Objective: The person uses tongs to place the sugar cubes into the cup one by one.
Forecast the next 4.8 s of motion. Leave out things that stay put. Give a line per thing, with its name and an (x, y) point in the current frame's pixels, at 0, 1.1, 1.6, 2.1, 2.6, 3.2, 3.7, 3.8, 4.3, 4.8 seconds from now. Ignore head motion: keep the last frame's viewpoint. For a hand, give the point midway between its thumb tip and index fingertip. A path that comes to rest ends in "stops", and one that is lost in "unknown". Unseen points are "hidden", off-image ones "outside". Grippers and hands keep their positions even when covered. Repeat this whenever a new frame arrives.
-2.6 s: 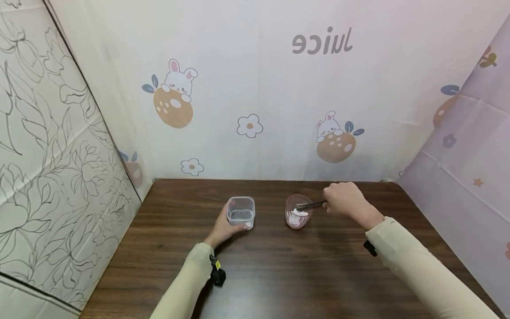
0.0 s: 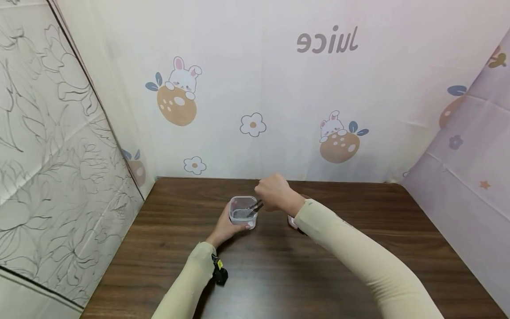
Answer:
metal tongs: (257, 207) (251, 214) (250, 215) (250, 216) (252, 209) (257, 203) (269, 194) (273, 192) (291, 190) (305, 190)
white sugar cube: (251, 224) hidden hidden hidden (247, 214) (249, 208) (259, 199) (262, 197) (279, 194) (291, 195)
right hand: (276, 200) (261, 205) (260, 207) (261, 207) (265, 202) (278, 196) (292, 188) (296, 188) (316, 187) (329, 189)

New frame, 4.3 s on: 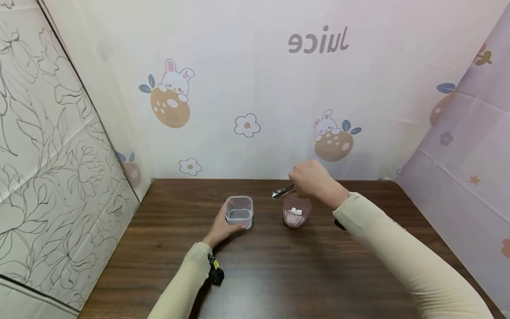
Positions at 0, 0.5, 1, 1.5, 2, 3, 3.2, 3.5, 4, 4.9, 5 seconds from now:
metal tongs: (286, 191) (299, 190) (308, 195) (310, 200) (311, 200) (297, 222) (295, 227) (293, 231) (291, 236) (289, 240) (289, 240)
white sugar cube: (274, 194) (286, 195) (294, 199) (295, 204) hidden hidden hidden hidden hidden hidden hidden
right hand: (310, 187) (323, 189) (333, 195) (333, 200) (337, 202) (314, 225) (313, 230) (311, 235) (307, 241) (307, 245) (308, 246)

